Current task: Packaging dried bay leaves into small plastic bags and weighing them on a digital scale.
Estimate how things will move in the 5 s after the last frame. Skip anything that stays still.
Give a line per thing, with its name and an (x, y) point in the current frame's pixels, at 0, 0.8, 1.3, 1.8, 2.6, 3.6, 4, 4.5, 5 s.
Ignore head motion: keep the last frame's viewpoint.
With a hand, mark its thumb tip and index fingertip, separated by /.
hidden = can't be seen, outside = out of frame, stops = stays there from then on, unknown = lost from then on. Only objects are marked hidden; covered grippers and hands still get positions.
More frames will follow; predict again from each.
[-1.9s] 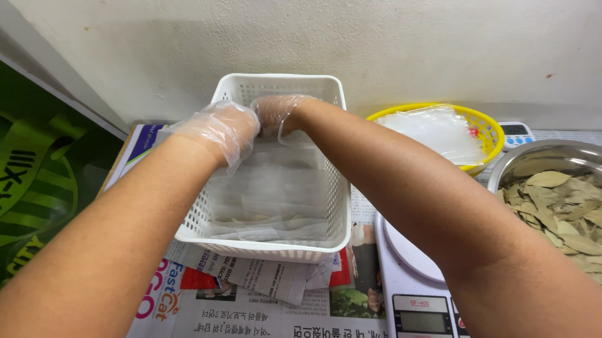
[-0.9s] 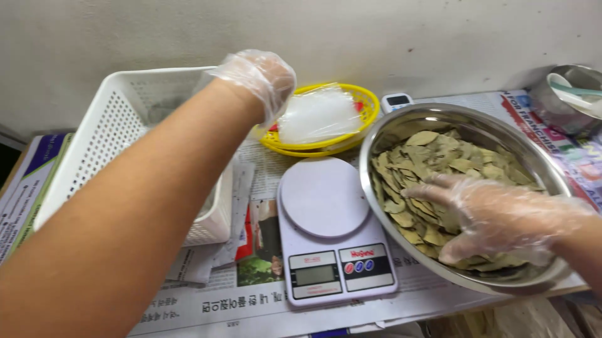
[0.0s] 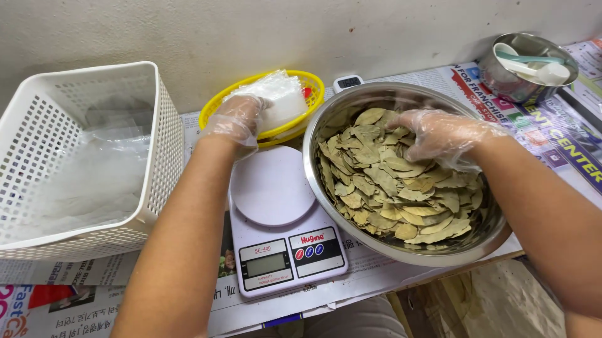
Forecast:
small clear plastic bag: (273, 99) (266, 81) (344, 132) (357, 139) (357, 151) (358, 145) (361, 146) (358, 148) (353, 149)
small bunch of dried bay leaves: hidden hidden hidden hidden hidden (398, 126) (404, 118) (405, 92) (365, 121)
left hand: (258, 119)/(268, 110) (265, 83)/(259, 84) (328, 109)/(325, 110) (331, 117)/(326, 138) (332, 131)/(330, 146) (330, 131)/(328, 143) (331, 131)/(323, 150) (332, 131)/(325, 147) (331, 129)/(326, 142)
right hand: (413, 165)/(390, 127) (364, 124)/(361, 107) (356, 108)/(362, 112) (363, 116)/(368, 123) (382, 179)/(383, 156) (401, 156)/(390, 139) (407, 126)/(398, 119) (411, 100)/(410, 87) (372, 133)/(367, 121)

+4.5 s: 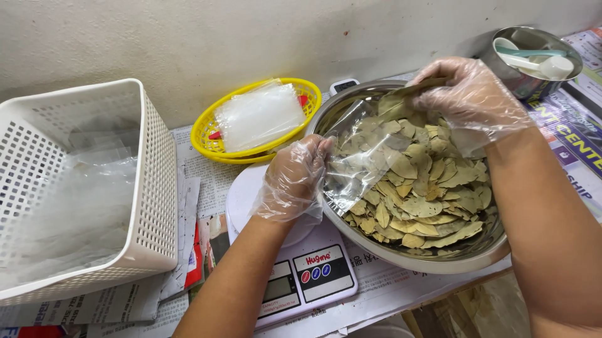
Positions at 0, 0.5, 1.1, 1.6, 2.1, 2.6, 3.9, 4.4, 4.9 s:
small clear plastic bag: (357, 157) (353, 160) (360, 161) (347, 157) (348, 161) (347, 157) (387, 163) (386, 159) (378, 167)
small bunch of dried bay leaves: (404, 97) (364, 130) (354, 140) (341, 146) (342, 155) (341, 153) (376, 152) (380, 155) (370, 167)
left hand: (329, 141)/(322, 157) (328, 139)/(324, 152) (348, 179)/(334, 132) (346, 183)/(334, 149) (353, 181)/(338, 153) (354, 174)/(337, 150) (370, 183)/(372, 138) (360, 187)/(375, 137) (366, 172)/(379, 154)
right hand: (412, 105)/(410, 91) (372, 142)/(366, 130) (359, 133)/(358, 115) (348, 138)/(345, 120) (342, 149)/(344, 141) (351, 140)/(350, 128) (372, 120)/(372, 126) (385, 130)/(389, 135) (371, 145)/(361, 145)

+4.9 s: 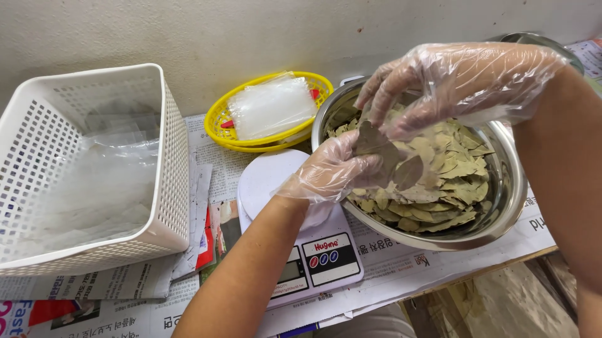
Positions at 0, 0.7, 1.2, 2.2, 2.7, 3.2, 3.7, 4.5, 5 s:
small clear plastic bag: (393, 156) (390, 159) (378, 140) (360, 125) (365, 122) (367, 124) (366, 126) (367, 126) (370, 128)
small bunch of dried bay leaves: (386, 156) (386, 168) (376, 150) (353, 132) (355, 138) (356, 139) (356, 140) (359, 140) (362, 141)
large dried bay leaf: hidden hidden hidden (397, 100) (395, 11) (379, 35) (379, 94) (393, 86) (377, 101)
left hand: (383, 160)/(394, 145) (378, 156)/(389, 120) (373, 160)/(374, 122) (356, 132)/(349, 117) (358, 142)/(358, 113) (358, 144)/(359, 123) (358, 142)/(361, 125) (359, 137)/(362, 122) (357, 132)/(364, 120)
right hand: (389, 135)/(378, 135) (361, 132)/(353, 138) (389, 119)/(376, 120) (411, 109)/(402, 99) (397, 25)/(404, 11) (393, 42)/(396, 28) (394, 84)/(388, 90) (380, 73)/(386, 82) (386, 94)/(375, 73)

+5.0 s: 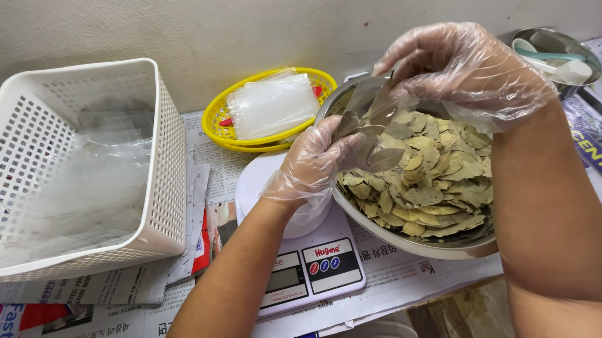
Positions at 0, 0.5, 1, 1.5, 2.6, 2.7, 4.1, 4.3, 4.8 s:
small clear plastic bag: (374, 133) (373, 129) (373, 126) (370, 127) (371, 103) (372, 99) (278, 187) (283, 195) (294, 207)
small bunch of dried bay leaves: (365, 146) (364, 144) (362, 145) (363, 143) (362, 118) (363, 115) (267, 193) (275, 198) (281, 213)
large dried bay leaf: (382, 105) (383, 112) (384, 121) (384, 130) (396, 107) (398, 103) (293, 192) (298, 198) (303, 213)
left hand: (360, 136)/(368, 123) (358, 139)/(356, 124) (355, 139)/(355, 125) (356, 133)/(356, 124) (355, 138)/(361, 130) (355, 136)/(362, 126) (192, 156)/(197, 138) (215, 167)/(203, 145) (246, 171)/(218, 148)
right hand: (392, 97)/(380, 75) (394, 102)/(390, 91) (407, 104)/(399, 97) (398, 89)/(397, 116) (392, 66)/(388, 8) (398, 74)/(392, 4) (291, 168)/(267, 127) (293, 173)/(273, 140) (348, 92)/(353, 45)

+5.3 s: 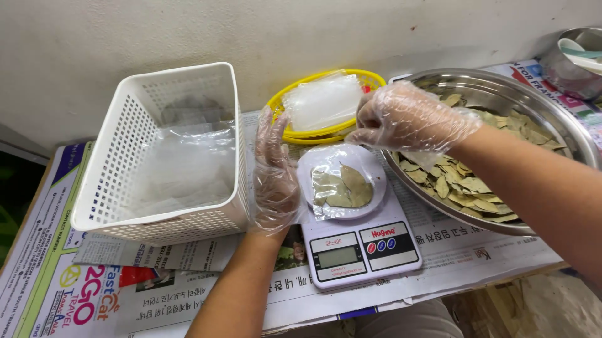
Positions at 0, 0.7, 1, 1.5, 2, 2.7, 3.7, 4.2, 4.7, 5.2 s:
small clear plastic bag: (342, 183) (342, 183) (344, 184) (334, 170) (308, 146) (180, 94) (185, 114) (189, 114) (194, 112) (194, 112)
small bunch of dried bay leaves: (331, 188) (333, 186) (333, 186) (323, 175) (298, 149) (170, 96) (172, 112) (177, 113) (171, 111) hidden
large dried bay leaf: (356, 185) (358, 186) (358, 186) (344, 173) (316, 149) (181, 96) hidden hidden hidden hidden
left hand: (292, 146)/(282, 114) (354, 203)/(306, 126) (348, 204)/(306, 124) (343, 187)/(279, 113) (308, 151)/(252, 105) (295, 149)/(249, 113) (305, 147)/(255, 112) (301, 148)/(254, 115) (296, 151)/(254, 116) (292, 156)/(303, 153)
right hand: (357, 143)/(373, 138) (344, 162)/(347, 133) (351, 163)/(347, 131) (341, 129)/(328, 114) (322, 137)/(302, 109) (202, 71)/(183, 82) (214, 129)/(212, 128) (219, 121)/(226, 121) (206, 83)/(196, 94) (458, 175)/(435, 154)

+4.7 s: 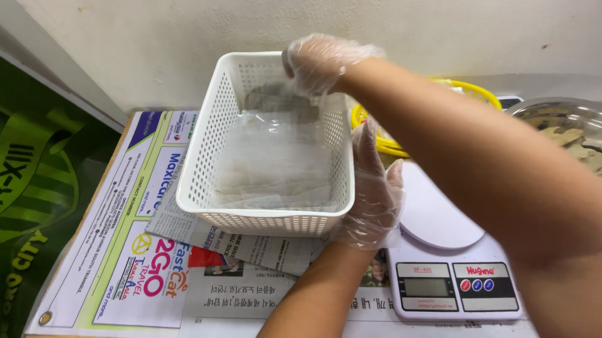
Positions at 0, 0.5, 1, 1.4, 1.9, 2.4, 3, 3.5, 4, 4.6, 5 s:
small clear plastic bag: hidden hidden (411, 107) (404, 106) (409, 108) (418, 108) (447, 102) outside (579, 163) (550, 171) (554, 167)
left hand: (395, 163)/(369, 121) (385, 167)/(400, 166) (413, 134)/(408, 109) (402, 129)/(400, 120) (399, 131)/(393, 129) (387, 123)/(389, 114) (409, 105)/(427, 102) (548, 148)/(547, 159) (561, 134)/(538, 153) (528, 147)/(503, 168) (523, 148)/(509, 171)
right hand: (315, 76)/(297, 84) (579, 224)/(551, 194) outside/(574, 247) outside/(575, 242) outside/(574, 243) outside/(578, 239) outside/(577, 243) outside/(597, 218) outside/(591, 168) (562, 216)/(546, 191) outside/(594, 139)

